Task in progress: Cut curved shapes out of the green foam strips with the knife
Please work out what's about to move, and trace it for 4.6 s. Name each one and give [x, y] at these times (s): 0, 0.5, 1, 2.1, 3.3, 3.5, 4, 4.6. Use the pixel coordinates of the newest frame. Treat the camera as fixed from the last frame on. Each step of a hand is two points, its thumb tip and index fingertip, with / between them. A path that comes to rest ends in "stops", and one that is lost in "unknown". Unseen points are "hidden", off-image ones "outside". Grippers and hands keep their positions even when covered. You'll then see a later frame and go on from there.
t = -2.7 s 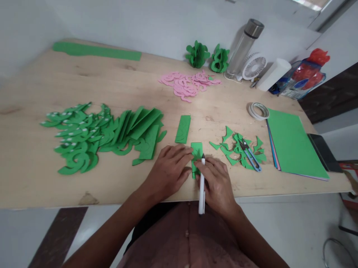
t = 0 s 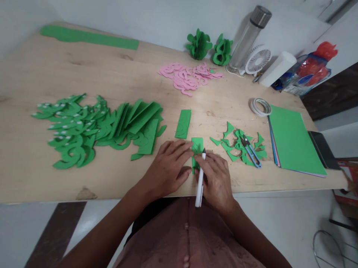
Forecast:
left hand: [189, 167]/[195, 156] [189, 167]/[195, 156] [190, 167]/[195, 156] [189, 167]/[195, 157] [187, 163]/[194, 152] [187, 159]/[194, 148] [186, 160]/[194, 153] [189, 164]/[193, 157]

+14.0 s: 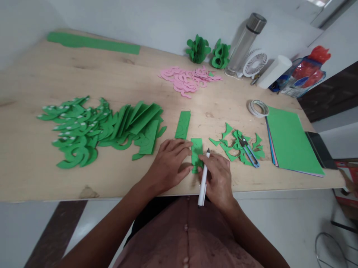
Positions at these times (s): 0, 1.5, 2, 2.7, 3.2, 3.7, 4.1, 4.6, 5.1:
white pen: [204, 178] [202, 181] [203, 181] [202, 181] [202, 181] [226, 158] [217, 155] [207, 166] [206, 164]
right hand: [201, 167]/[197, 159] [200, 170]/[194, 160] [200, 170]/[194, 161] [199, 169]/[194, 159] [199, 169]/[193, 159] [209, 151]/[202, 145] [201, 148]/[196, 144] [197, 154]/[191, 147] [198, 154]/[193, 148]

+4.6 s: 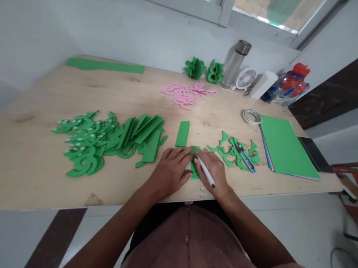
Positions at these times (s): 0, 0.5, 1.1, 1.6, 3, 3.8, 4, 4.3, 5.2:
white pen: [205, 171] [204, 169] [203, 169] [204, 168] [211, 150] [211, 150] [211, 150] [211, 150] [212, 153]
right hand: [196, 160]/[190, 154] [197, 160]/[192, 155] [196, 160]/[191, 154] [197, 160]/[192, 154] [195, 147]/[195, 148] [195, 147]/[194, 149] [195, 147]/[194, 149] [195, 147]/[194, 149] [197, 149]/[196, 152]

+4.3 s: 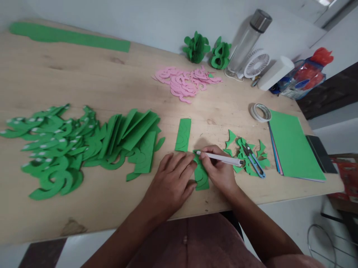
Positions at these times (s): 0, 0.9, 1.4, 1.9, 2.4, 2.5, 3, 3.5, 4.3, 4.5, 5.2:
white pen: [220, 158] [221, 162] [222, 159] [221, 159] [221, 161] [221, 162] [223, 164] [224, 167] [224, 170] stops
right hand: [201, 154]/[200, 156] [203, 156]/[202, 159] [204, 155]/[201, 156] [203, 155]/[201, 157] [204, 156]/[201, 158] [204, 157]/[202, 158] [206, 158]/[203, 160] [206, 161]/[204, 161] stops

